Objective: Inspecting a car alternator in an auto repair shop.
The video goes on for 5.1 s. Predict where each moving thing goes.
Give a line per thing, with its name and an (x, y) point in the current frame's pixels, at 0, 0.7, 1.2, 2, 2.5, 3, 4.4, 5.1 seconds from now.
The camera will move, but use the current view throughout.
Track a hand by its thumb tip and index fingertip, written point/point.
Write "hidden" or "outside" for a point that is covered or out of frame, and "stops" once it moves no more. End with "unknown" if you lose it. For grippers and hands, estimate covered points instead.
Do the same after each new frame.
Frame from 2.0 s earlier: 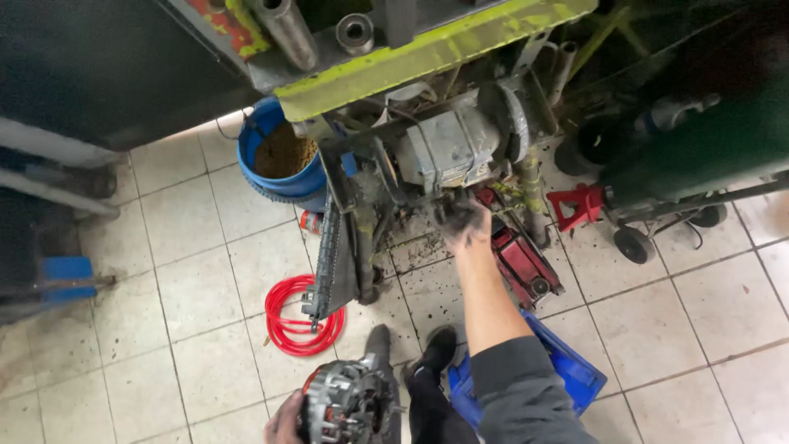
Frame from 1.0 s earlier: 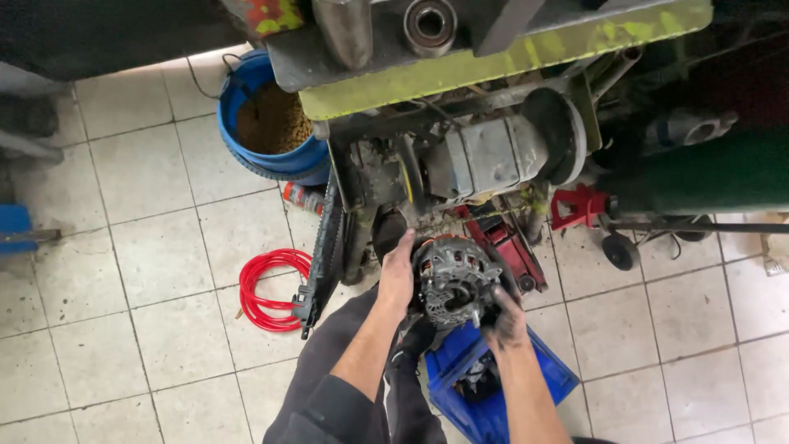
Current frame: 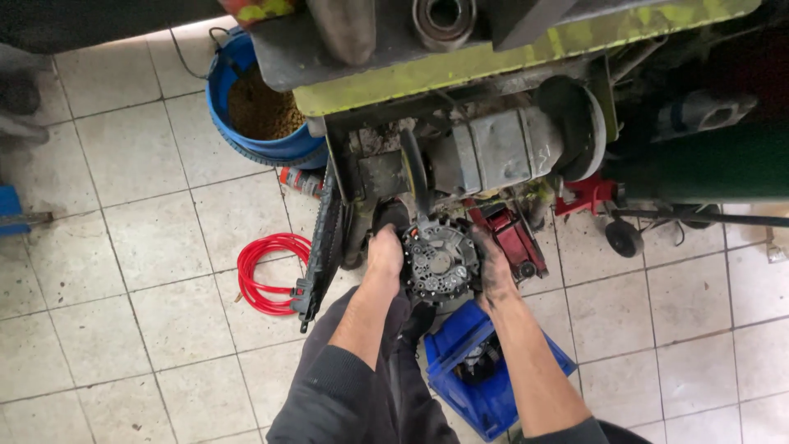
left hand: (391, 224)/(400, 237) (394, 232)/(407, 241) (399, 241)/(406, 244) (393, 235)/(403, 242) (393, 224)/(404, 234) (396, 224)/(417, 228) (394, 215)/(422, 226) (388, 218)/(418, 226)
right hand: (477, 227)/(454, 228) (478, 221)/(455, 223) (469, 221)/(448, 227) (462, 234)/(447, 235) (467, 235)/(456, 237) (473, 221)/(453, 230) (489, 218)/(465, 232) (478, 217)/(458, 242)

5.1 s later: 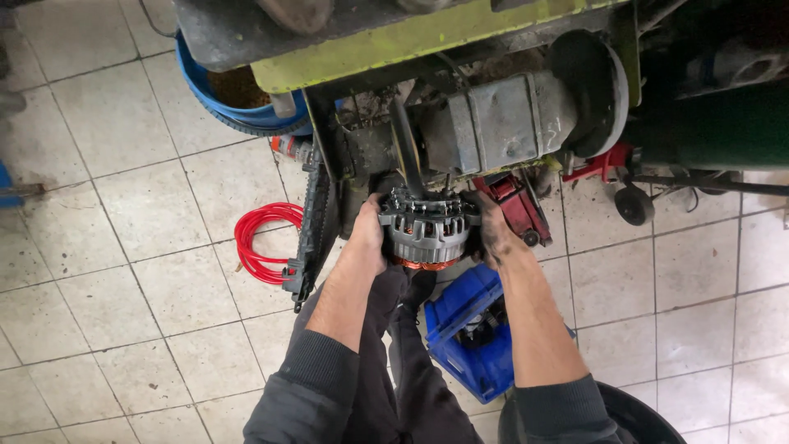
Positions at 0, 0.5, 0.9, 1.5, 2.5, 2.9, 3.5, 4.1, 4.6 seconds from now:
silver car alternator with copper windings: (427, 228) (422, 226) (419, 225) (409, 224) (404, 227) (398, 227) (399, 221) (404, 223) (404, 235)
left hand: (378, 193)/(411, 201) (373, 192)/(406, 198) (370, 190)/(405, 198) (362, 189)/(397, 195) (358, 187)/(390, 191) (357, 186)/(385, 189) (349, 179)/(358, 172) (359, 184)/(376, 194) (362, 196)/(376, 195)
right hand: (475, 190)/(454, 216) (473, 190)/(442, 207) (472, 191)/(446, 206) (459, 192)/(438, 212) (454, 197)/(432, 211) (451, 203)/(436, 206) (450, 210)/(430, 229) (453, 217)/(430, 229) (443, 253)/(454, 238)

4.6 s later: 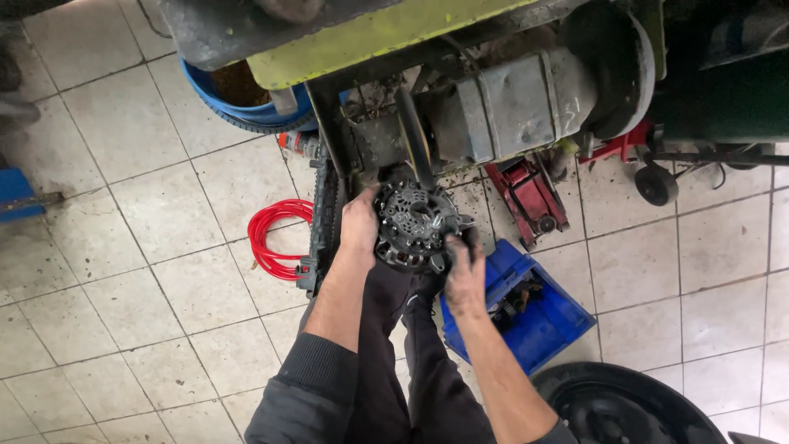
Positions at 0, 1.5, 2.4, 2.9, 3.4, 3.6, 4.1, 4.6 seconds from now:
silver car alternator with copper windings: (415, 226) (427, 224) (434, 228) (437, 229) (431, 227) (433, 227) (425, 224) (432, 229)
left hand: (370, 188)/(385, 186) (375, 178)/(398, 184) (385, 180)/(404, 196) (389, 178)/(407, 195) (383, 179)/(406, 191) (382, 179)/(404, 190) (380, 177)/(403, 187) (388, 177)/(409, 191)
right hand: (457, 244)/(467, 227) (478, 193)/(440, 191) (483, 204)/(451, 197) (488, 206)/(456, 202) (478, 200)/(443, 198) (484, 198)/(446, 197) (481, 200)/(441, 196) (485, 208)/(453, 201)

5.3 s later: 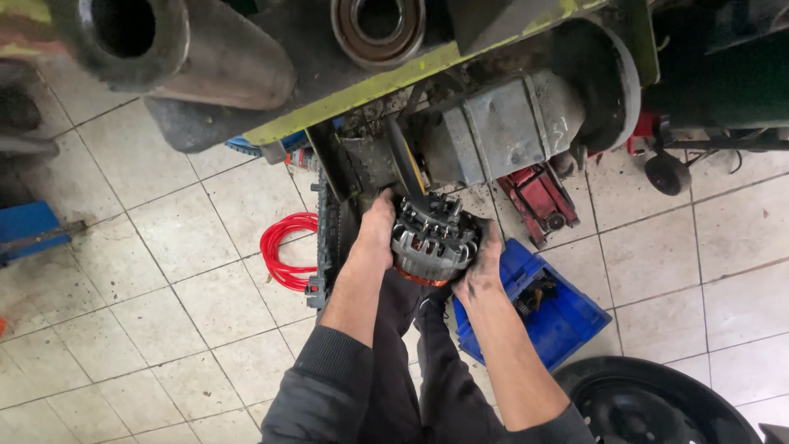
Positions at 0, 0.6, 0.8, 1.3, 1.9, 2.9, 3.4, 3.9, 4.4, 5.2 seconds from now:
silver car alternator with copper windings: (435, 241) (433, 239) (434, 240) (436, 239) (428, 236) (444, 265) (437, 243) (442, 240) (439, 241) (432, 236)
left hand: (388, 190)/(410, 199) (386, 191)/(410, 201) (385, 193)/(408, 203) (385, 192)/(406, 202) (380, 192)/(399, 198) (410, 216)/(421, 219) (397, 198)/(425, 205) (396, 204)/(418, 197) (396, 203)/(420, 200) (382, 195)/(410, 194)
right hand: (486, 218)/(453, 212) (482, 209)/(449, 206) (478, 210)/(448, 208) (485, 209)/(446, 203) (478, 209)/(441, 206) (493, 280)/(491, 242) (483, 216)/(460, 212) (492, 215)/(467, 211) (487, 215)/(464, 213) (472, 210)/(447, 207)

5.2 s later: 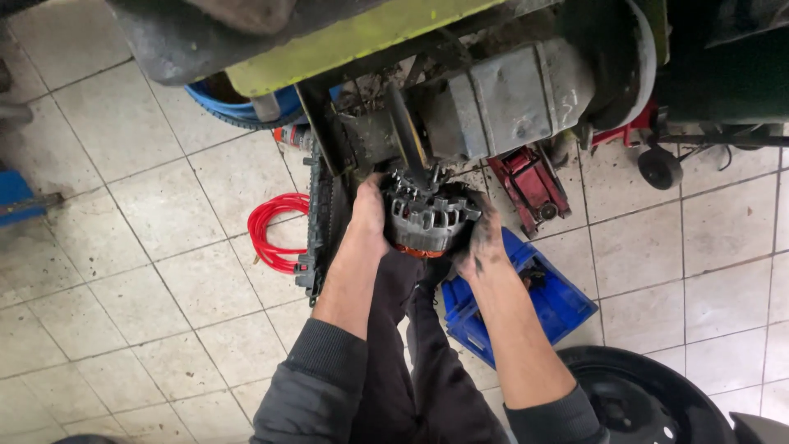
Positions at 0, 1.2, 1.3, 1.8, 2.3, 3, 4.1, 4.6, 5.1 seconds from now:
silver car alternator with copper windings: (430, 216) (420, 218) (418, 207) (434, 214) (425, 219) (418, 220) (418, 224) (411, 219) (408, 210)
left hand: (379, 173)/(409, 173) (392, 183)/(385, 175) (392, 183)/(381, 175) (383, 174)/(396, 180) (368, 166)/(402, 172) (377, 163)/(406, 171) (380, 165)/(408, 182) (371, 164)/(398, 175) (372, 156)/(397, 165)
right hand: (473, 189)/(447, 186) (464, 201)/(430, 189) (465, 198)/(432, 188) (485, 184)/(456, 179) (480, 196)/(450, 191) (469, 206)/(445, 199) (465, 200)/(442, 197) (456, 209)/(450, 192) (441, 213)/(459, 199)

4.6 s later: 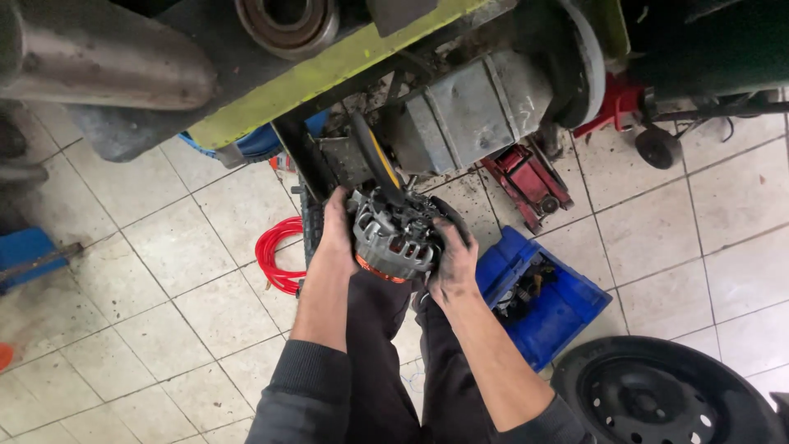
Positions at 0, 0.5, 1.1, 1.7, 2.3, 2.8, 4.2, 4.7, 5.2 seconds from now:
left hand: (353, 183)/(381, 192) (351, 177)/(378, 183) (338, 181)/(366, 181) (347, 187)/(371, 187) (350, 185)/(385, 183) (351, 185)/(390, 185) (358, 195)/(383, 204) (356, 192)/(386, 200) (359, 192)/(390, 199)
right hand: (439, 221)/(434, 204) (423, 227)/(443, 210) (399, 239)/(431, 213) (436, 225)/(445, 205) (459, 210)/(426, 208) (457, 209)/(425, 209) (442, 209)/(431, 221) (440, 215)/(416, 223) (446, 212)/(422, 218)

